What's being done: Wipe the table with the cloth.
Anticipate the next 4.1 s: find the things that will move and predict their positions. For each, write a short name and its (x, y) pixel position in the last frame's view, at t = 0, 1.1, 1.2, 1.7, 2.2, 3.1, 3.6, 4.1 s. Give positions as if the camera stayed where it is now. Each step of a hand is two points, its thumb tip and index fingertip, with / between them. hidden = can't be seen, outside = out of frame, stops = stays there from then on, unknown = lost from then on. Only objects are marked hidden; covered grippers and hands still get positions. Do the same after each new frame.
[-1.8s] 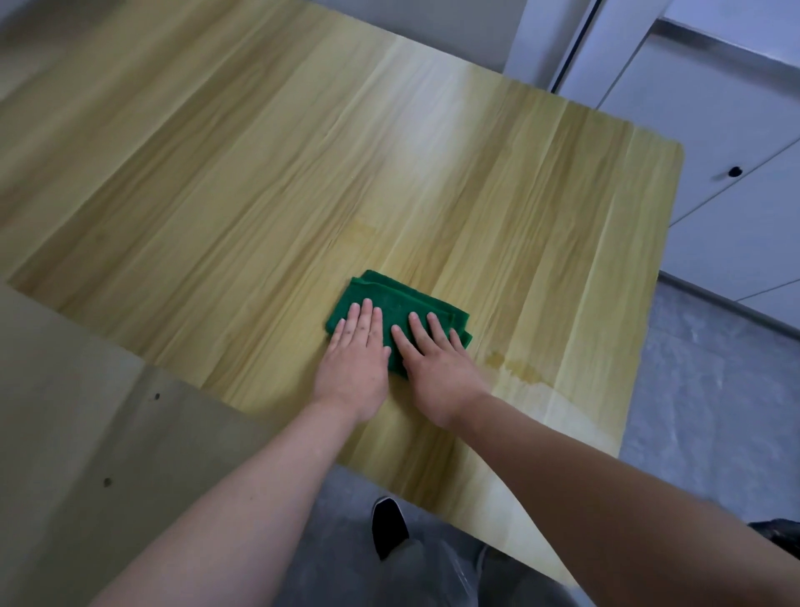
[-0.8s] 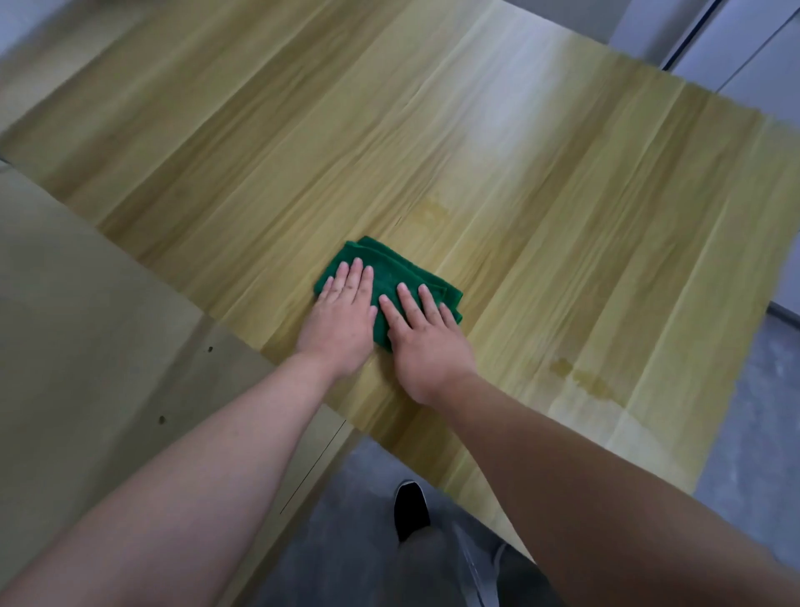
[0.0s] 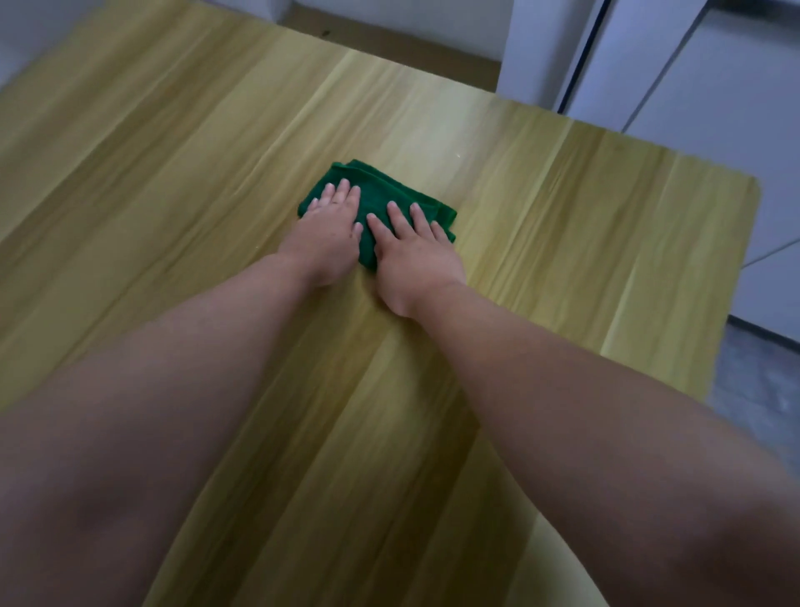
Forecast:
green cloth: (378, 209) (488, 107) (487, 118) (455, 232) (358, 447) outside (338, 590) (503, 328)
left hand: (354, 218)/(349, 180) (471, 119)/(473, 84) (471, 133)/(470, 97) (437, 252)/(435, 210) (330, 479)/(340, 416) outside outside/(329, 538) (489, 345)/(491, 300)
right hand: (388, 247)/(376, 205) (498, 139)/(496, 98) (491, 146)/(493, 112) (462, 269)/(461, 227) (366, 507)/(368, 440) outside outside/(367, 587) (514, 373)/(523, 321)

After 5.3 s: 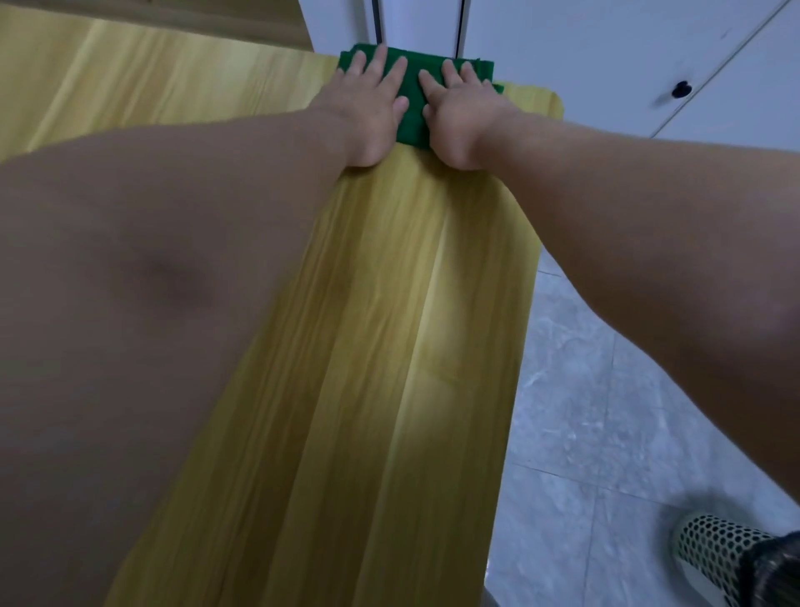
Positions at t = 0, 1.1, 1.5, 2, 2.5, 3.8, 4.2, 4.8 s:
green cloth: (416, 90) (373, 481) outside outside outside (476, 396) (505, 193) (501, 88)
left hand: (401, 99)/(395, 56) (352, 498)/(357, 428) outside outside outside (462, 405)/(458, 345) (491, 200)/(484, 154) (490, 93)/(484, 54)
right hand: (433, 108)/(431, 64) (393, 527)/(395, 453) outside outside outside (508, 434)/(518, 364) (531, 219)/(541, 167) (515, 106)/(535, 64)

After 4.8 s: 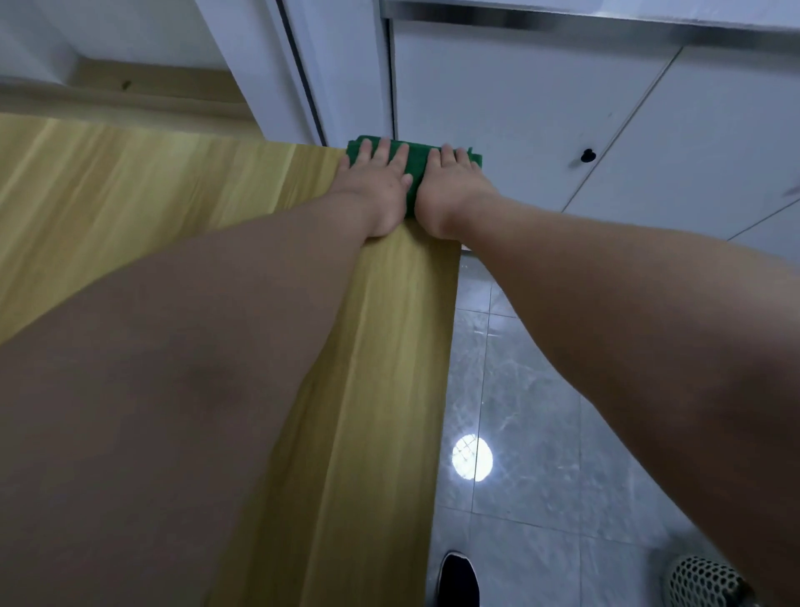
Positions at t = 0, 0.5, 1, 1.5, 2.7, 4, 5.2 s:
green cloth: (415, 169) (314, 175) (161, 150) (60, 172) outside outside outside
left hand: (405, 174)/(398, 142) (292, 181)/(294, 145) (134, 158)/(138, 121) (37, 176)/(38, 145) outside outside outside
right hand: (425, 184)/(442, 148) (315, 187)/(340, 155) (156, 158)/(183, 127) (54, 179)/(74, 145) outside outside outside

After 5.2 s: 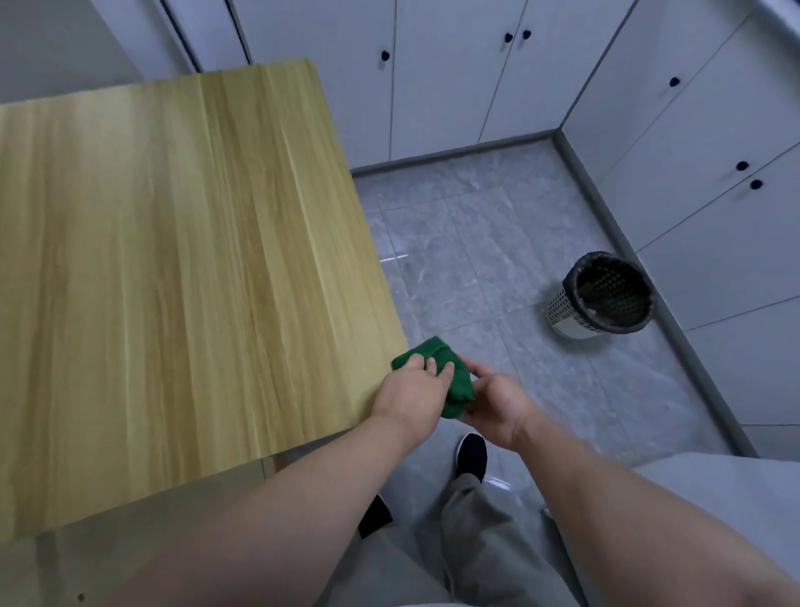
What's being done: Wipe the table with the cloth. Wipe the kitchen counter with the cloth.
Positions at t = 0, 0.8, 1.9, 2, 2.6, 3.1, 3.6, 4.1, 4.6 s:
green cloth: (438, 373) (729, 227) (665, 253) (668, 251) (752, 210) (796, 132) (714, 36) outside outside
left hand: (425, 389)/(451, 348) (713, 235)/(733, 212) (642, 244)/(662, 243) (647, 240)/(668, 239) (759, 173)/(767, 172) outside outside outside outside
right hand: (467, 399)/(448, 361) (741, 243)/(737, 220) (684, 273)/(682, 261) (688, 270)/(685, 258) (768, 218)/(772, 226) outside (752, 56)/(736, 31) outside outside

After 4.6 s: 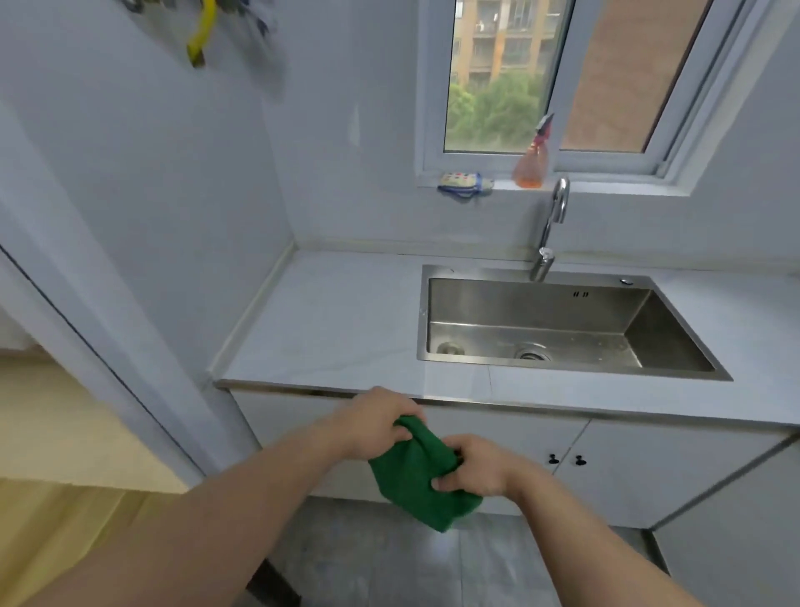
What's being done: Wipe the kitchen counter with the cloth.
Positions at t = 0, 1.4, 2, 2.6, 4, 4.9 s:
green cloth: (420, 476) (325, 235) (324, 247) (317, 251) (302, 269) (289, 297)
left hand: (409, 433)/(423, 431) (303, 233)/(314, 231) (303, 248)/(301, 249) (302, 258)/(307, 255) (287, 278)/(285, 282) (270, 315)/(265, 320)
right hand: (438, 489)/(426, 466) (340, 236)/(332, 230) (333, 255)/(330, 256) (323, 259)/(327, 259) (312, 278)/(313, 280) (297, 311)/(296, 312)

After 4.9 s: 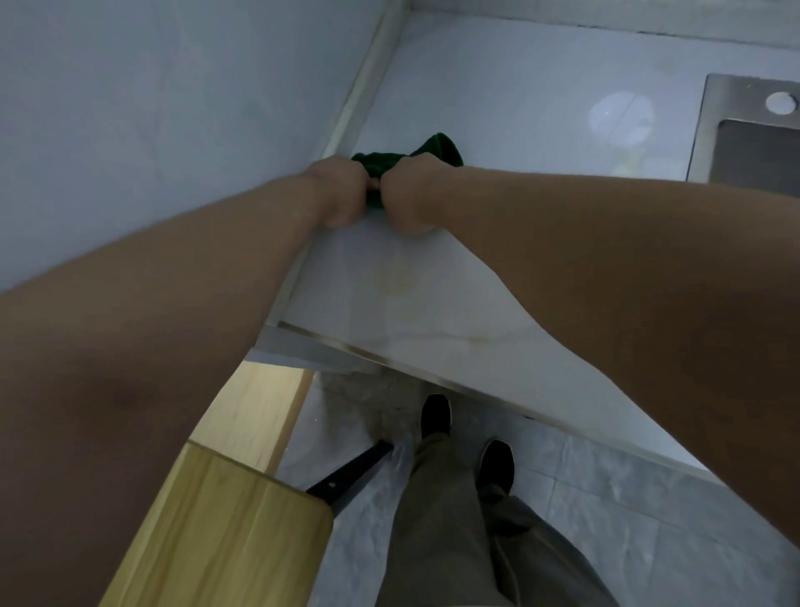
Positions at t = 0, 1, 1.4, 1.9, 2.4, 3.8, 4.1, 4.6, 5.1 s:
green cloth: (394, 166) (361, 248) (350, 255) (362, 272) (437, 290) (373, 235) (328, 275) (332, 289) (444, 304)
left hand: (359, 201)/(349, 208) (319, 291)/(340, 265) (317, 298)/(332, 260) (353, 316)/(359, 308) (435, 340)/(435, 330) (337, 249)/(358, 222) (290, 287)/(307, 275) (311, 331)/(316, 334) (443, 354)/(437, 349)
right hand: (409, 207)/(407, 205) (372, 289)/(369, 280) (369, 291)/(366, 283) (401, 291)/(401, 287) (483, 305)/(486, 307) (404, 228)/(386, 226) (344, 260)/(337, 262) (359, 290)/(354, 287) (474, 298)/(461, 304)

